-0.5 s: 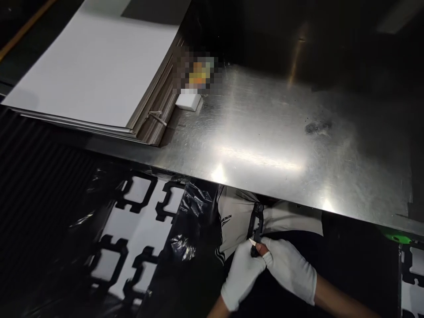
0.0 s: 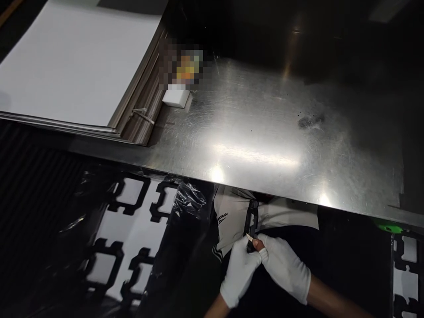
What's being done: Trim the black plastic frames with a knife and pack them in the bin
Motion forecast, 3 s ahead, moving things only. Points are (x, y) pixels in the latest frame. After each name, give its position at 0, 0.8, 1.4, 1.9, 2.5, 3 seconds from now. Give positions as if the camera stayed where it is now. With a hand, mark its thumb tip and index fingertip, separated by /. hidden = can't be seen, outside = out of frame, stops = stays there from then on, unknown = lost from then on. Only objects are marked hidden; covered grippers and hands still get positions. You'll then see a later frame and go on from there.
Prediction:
black plastic frame: (252, 225) (234, 228) (239, 233) (238, 232) (238, 235) hidden
small trimming knife: (254, 241) (269, 248) (259, 253) (259, 252) (261, 250) (321, 218)
left hand: (264, 248)/(260, 253) (254, 245)/(247, 244) (252, 251)/(249, 255) stops
right hand: (254, 238)/(251, 252) (270, 247)/(277, 264) (261, 252)/(263, 259) (261, 248)/(264, 259) (263, 249)/(263, 259) (330, 216)/(319, 228)

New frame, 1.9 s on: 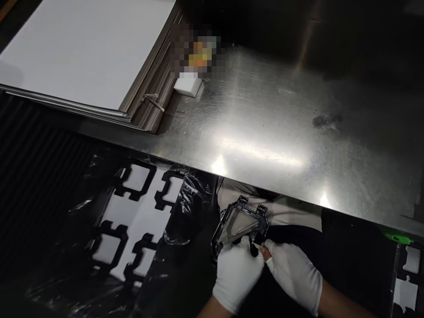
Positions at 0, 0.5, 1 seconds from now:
small trimming knife: (260, 248) (262, 247) (329, 221)
right hand: (262, 245)/(264, 256) (265, 246)/(264, 255) (341, 221)/(326, 231)

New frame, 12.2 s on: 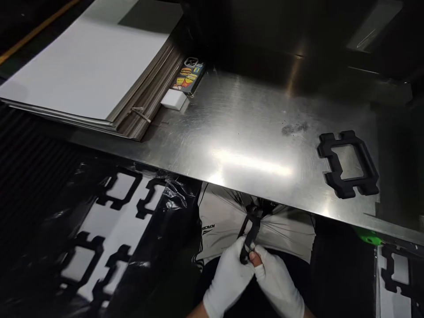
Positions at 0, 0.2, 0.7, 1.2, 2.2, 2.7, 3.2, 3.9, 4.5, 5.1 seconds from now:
black plastic frame: (250, 235) (251, 235) (251, 234) (249, 234) (214, 225) (232, 242) (233, 241) (232, 243) stops
small trimming knife: (251, 252) (252, 252) (253, 251) (255, 255) (267, 230) (252, 267) (254, 264) (255, 264) (255, 263) (257, 260)
left hand: (256, 257)/(255, 256) (256, 256)/(255, 255) (257, 257)/(255, 256) (254, 257)/(256, 252) (240, 238)/(236, 242) (247, 265)/(241, 265) (247, 262)/(240, 264) (246, 260)/(237, 265) (247, 259)/(237, 265) (249, 257)/(237, 266)
right hand: (251, 250)/(244, 252) (251, 251)/(243, 256) (252, 250)/(244, 256) (256, 257)/(254, 272) (259, 244)/(253, 236) (253, 265)/(255, 277) (256, 265)/(256, 276) (257, 266)/(257, 276) (257, 265)/(258, 278) (259, 263)/(259, 275)

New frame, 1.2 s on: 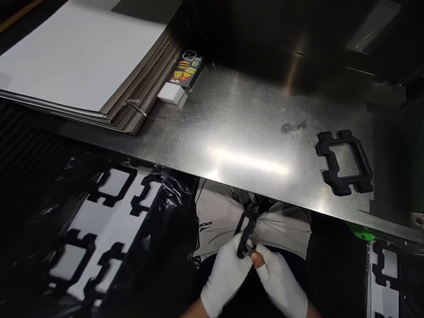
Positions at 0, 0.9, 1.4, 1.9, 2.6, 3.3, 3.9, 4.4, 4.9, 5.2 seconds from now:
black plastic frame: (246, 231) (212, 221) (229, 239) (230, 238) (229, 240) (228, 240) (228, 242) (232, 230) (227, 240) (210, 168)
small trimming knife: (252, 252) (265, 227) (249, 263) (251, 261) (252, 261) (253, 260) (254, 257) (269, 244) (267, 253) (275, 202)
left hand: (252, 254)/(253, 248) (238, 234)/(234, 239) (244, 262)/(238, 262) (244, 259)/(237, 261) (244, 257)/(234, 262) (244, 256)/(234, 262) (246, 253)/(235, 263) (226, 227)/(237, 257) (232, 277)/(224, 274) (201, 198)/(199, 212)
right hand: (253, 253)/(252, 268) (257, 240)/(251, 232) (251, 261)/(252, 273) (253, 261)/(253, 272) (254, 262)/(254, 272) (254, 261)/(255, 274) (256, 259)/(256, 271) (267, 246)/(268, 263) (265, 259)/(261, 268) (277, 211)/(272, 199)

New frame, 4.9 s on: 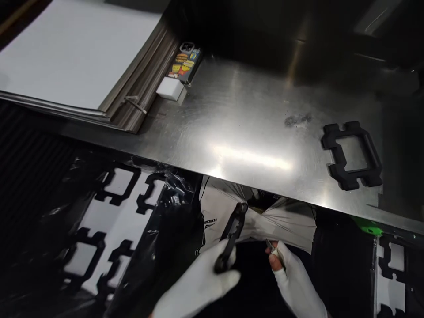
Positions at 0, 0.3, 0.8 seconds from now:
black plastic frame: (231, 236) (211, 163) (232, 144)
small trimming knife: (272, 247) (279, 197) (243, 166)
left hand: (238, 272)/(230, 269) (203, 195)/(202, 210) (238, 150)/(230, 172)
right hand: (270, 253)/(266, 262) (282, 206)/(275, 194) (249, 172)/(249, 163)

